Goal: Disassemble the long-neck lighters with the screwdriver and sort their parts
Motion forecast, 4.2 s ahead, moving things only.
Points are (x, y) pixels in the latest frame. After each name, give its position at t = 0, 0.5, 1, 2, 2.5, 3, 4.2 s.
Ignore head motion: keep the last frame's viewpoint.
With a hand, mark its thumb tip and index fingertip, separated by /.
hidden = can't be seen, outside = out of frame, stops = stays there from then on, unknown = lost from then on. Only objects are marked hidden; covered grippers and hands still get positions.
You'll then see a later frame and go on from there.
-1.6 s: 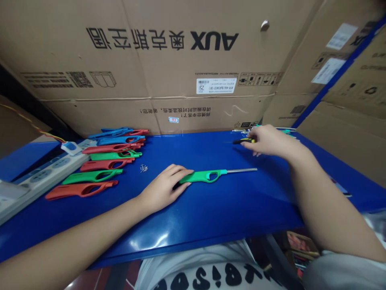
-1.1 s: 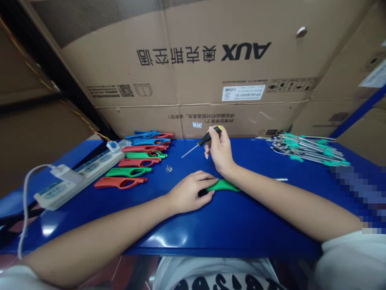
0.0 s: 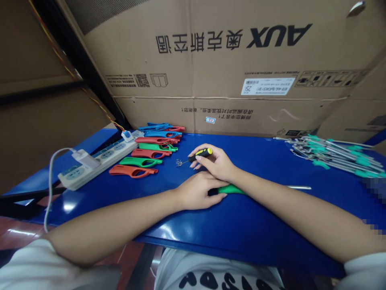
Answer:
green long-neck lighter: (233, 189) (234, 189) (240, 180) (243, 179) (243, 179) (241, 179) (237, 179)
black and yellow screwdriver: (198, 155) (204, 147) (247, 131) (246, 142) (246, 144) (235, 142) (235, 141)
left hand: (225, 195)/(234, 188) (227, 196)/(235, 186) (229, 186)/(228, 169) (226, 180)/(228, 180) (225, 183)/(228, 182) (226, 183)/(228, 182) (226, 188)/(226, 171)
right hand: (195, 157)/(194, 155) (202, 144)/(202, 145) (247, 112)/(245, 123) (240, 129)/(242, 136) (237, 134)/(240, 140) (231, 156)/(225, 121) (228, 152)/(228, 120)

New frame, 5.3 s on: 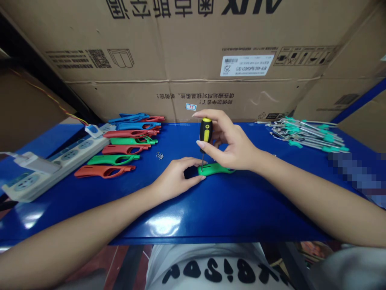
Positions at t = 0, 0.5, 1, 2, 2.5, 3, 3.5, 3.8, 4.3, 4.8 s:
right hand: (200, 149)/(195, 117) (200, 148)/(195, 118) (199, 149)/(191, 121) (197, 147)/(189, 125) (205, 131)/(194, 115) (197, 140)/(194, 127) (202, 134)/(194, 121) (198, 140)/(195, 124) (206, 131)/(190, 120) (201, 141)/(190, 120)

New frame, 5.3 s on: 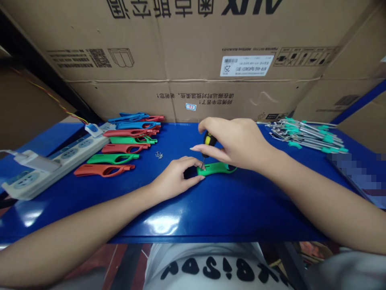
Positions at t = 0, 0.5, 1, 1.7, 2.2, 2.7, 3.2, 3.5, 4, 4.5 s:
right hand: (197, 145)/(195, 129) (202, 142)/(185, 122) (200, 153)/(196, 132) (201, 138)/(187, 127) (196, 144)/(192, 128) (204, 133)/(190, 124) (197, 142)/(188, 124) (202, 132)/(189, 121) (198, 136)/(198, 122) (202, 135)/(191, 123)

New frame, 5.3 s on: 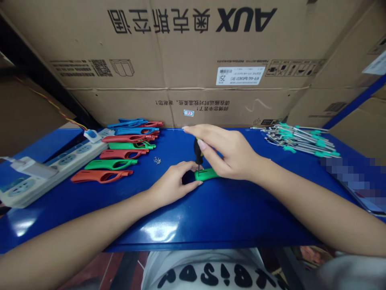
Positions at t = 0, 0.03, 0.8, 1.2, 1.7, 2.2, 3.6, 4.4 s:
green long-neck lighter: (213, 174) (213, 174) (214, 173) (214, 173) (214, 173) (215, 172) (204, 140) (205, 128)
black and yellow screwdriver: (198, 150) (197, 148) (200, 146) (198, 148) (200, 150) (205, 149) (266, 132) (264, 141)
left hand: (202, 181)/(202, 173) (202, 181)/(202, 173) (202, 181)/(203, 171) (202, 181)/(202, 173) (201, 181)/(201, 173) (201, 181)/(203, 172) (185, 145)/(190, 142) (184, 127)/(185, 123)
right hand: (200, 145)/(184, 134) (201, 143)/(182, 132) (201, 141)/(185, 130) (198, 144)/(182, 131) (191, 150)/(187, 138) (190, 147)/(192, 135) (255, 130)/(260, 132) (260, 144)/(262, 143)

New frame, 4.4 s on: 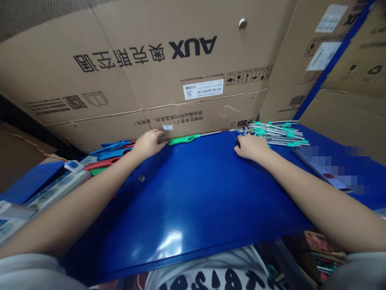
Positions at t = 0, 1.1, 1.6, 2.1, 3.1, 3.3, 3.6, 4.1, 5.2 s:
blue lighter shell half: (113, 145) hidden hidden (100, 143) (192, 171) (187, 168) (197, 153) (194, 184) (188, 181)
blue lighter shell half: (107, 150) hidden hidden hidden (196, 180) (192, 178) (192, 174) (192, 171) (190, 168)
left hand: (165, 142)/(166, 137) (126, 145)/(115, 146) (108, 151)/(103, 145) (109, 147)/(110, 146) (193, 182)/(192, 169) (179, 181)/(178, 172) (178, 181)/(177, 179) (179, 180)/(176, 179) (180, 189)/(183, 182)
right hand: (237, 145)/(240, 143) (219, 149)/(217, 146) (218, 151)/(216, 148) (218, 151)/(217, 149) (206, 168)/(202, 166) (207, 176)/(204, 174) (210, 151)/(214, 153) (208, 171)/(213, 175) unknown

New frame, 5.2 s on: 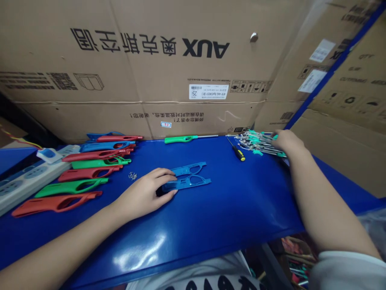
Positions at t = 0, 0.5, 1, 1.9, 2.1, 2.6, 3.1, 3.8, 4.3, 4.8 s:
metal lighter neck with wires: hidden (271, 137) (226, 138) (201, 169) (200, 169) (203, 181) stops
left hand: (176, 191)/(179, 183) (175, 191)/(178, 183) (170, 191)/(174, 185) (176, 189)/(185, 175) (176, 190)/(184, 174) (176, 181)/(180, 178) (178, 183)/(181, 181) (179, 185)/(183, 182) stops

